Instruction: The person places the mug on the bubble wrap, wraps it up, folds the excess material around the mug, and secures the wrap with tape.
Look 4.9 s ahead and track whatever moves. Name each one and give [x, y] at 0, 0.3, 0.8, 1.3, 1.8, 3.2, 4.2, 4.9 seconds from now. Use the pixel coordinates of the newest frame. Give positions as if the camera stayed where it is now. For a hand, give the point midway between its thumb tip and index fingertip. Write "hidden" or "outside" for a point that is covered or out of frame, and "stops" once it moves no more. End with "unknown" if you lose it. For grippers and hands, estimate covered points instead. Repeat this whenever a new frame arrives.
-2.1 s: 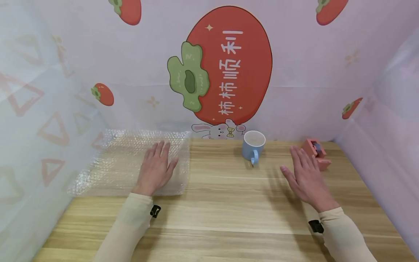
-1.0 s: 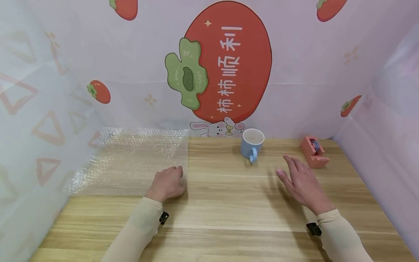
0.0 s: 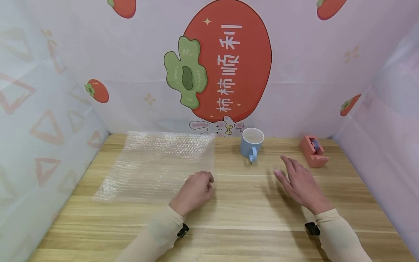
clear bubble wrap sheet: [162, 165] [178, 166] [193, 167] [197, 173] [197, 173] [201, 174] [204, 174] [215, 191]
left hand: [207, 185] [221, 180] [240, 184] [249, 190] [254, 193] [175, 166] [171, 177] [183, 193]
right hand: [277, 165] [277, 165] [277, 166] [278, 166] [276, 166] [267, 166] [253, 167] [265, 165]

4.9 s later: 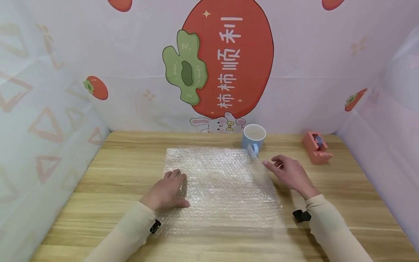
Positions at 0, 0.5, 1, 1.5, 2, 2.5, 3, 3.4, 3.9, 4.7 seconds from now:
clear bubble wrap sheet: [216, 189] [224, 197] [229, 199] [233, 198] [236, 193] stops
left hand: [183, 191] [191, 200] [195, 204] [200, 203] [201, 200] [203, 196] [204, 193] stops
right hand: [266, 162] [272, 154] [268, 148] [259, 151] [255, 151] [252, 152] [251, 151] [251, 151] [249, 149] [253, 147]

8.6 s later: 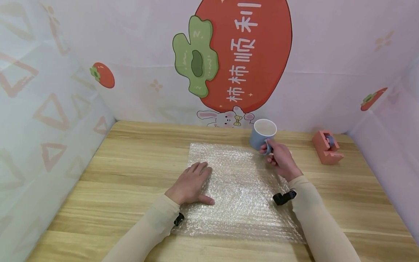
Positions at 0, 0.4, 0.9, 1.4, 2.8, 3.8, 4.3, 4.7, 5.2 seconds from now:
clear bubble wrap sheet: [240, 189] [240, 189] [240, 189] [240, 189] [240, 189] [240, 189] [240, 187] [242, 180] [239, 172]
light blue mug: [263, 135] [263, 134] [263, 134] [264, 135] [264, 134] [263, 133] [257, 143] [251, 152] [247, 152]
right hand: [262, 144] [264, 143] [264, 144] [264, 145] [263, 146] [267, 147] [265, 161] [260, 171] [255, 169]

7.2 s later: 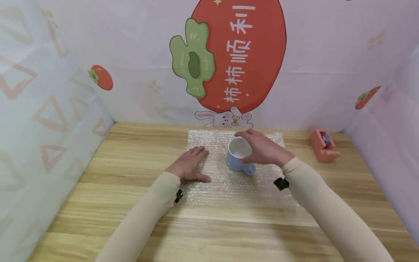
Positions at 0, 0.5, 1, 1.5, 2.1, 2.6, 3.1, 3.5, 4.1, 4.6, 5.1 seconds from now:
clear bubble wrap sheet: [236, 168] [236, 168] [236, 168] [236, 168] [236, 168] [236, 168] [236, 168] [232, 167] [227, 167] stops
right hand: [236, 151] [231, 152] [230, 149] [230, 149] [239, 150] [275, 195] [290, 192] [271, 157] [234, 139] [230, 139] [228, 144]

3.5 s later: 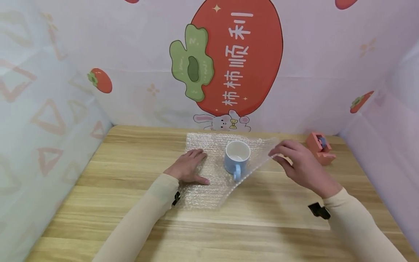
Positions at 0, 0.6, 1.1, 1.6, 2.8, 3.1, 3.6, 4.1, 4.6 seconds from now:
right hand: [269, 159] [232, 141] [228, 142] [227, 146] [228, 155] stops

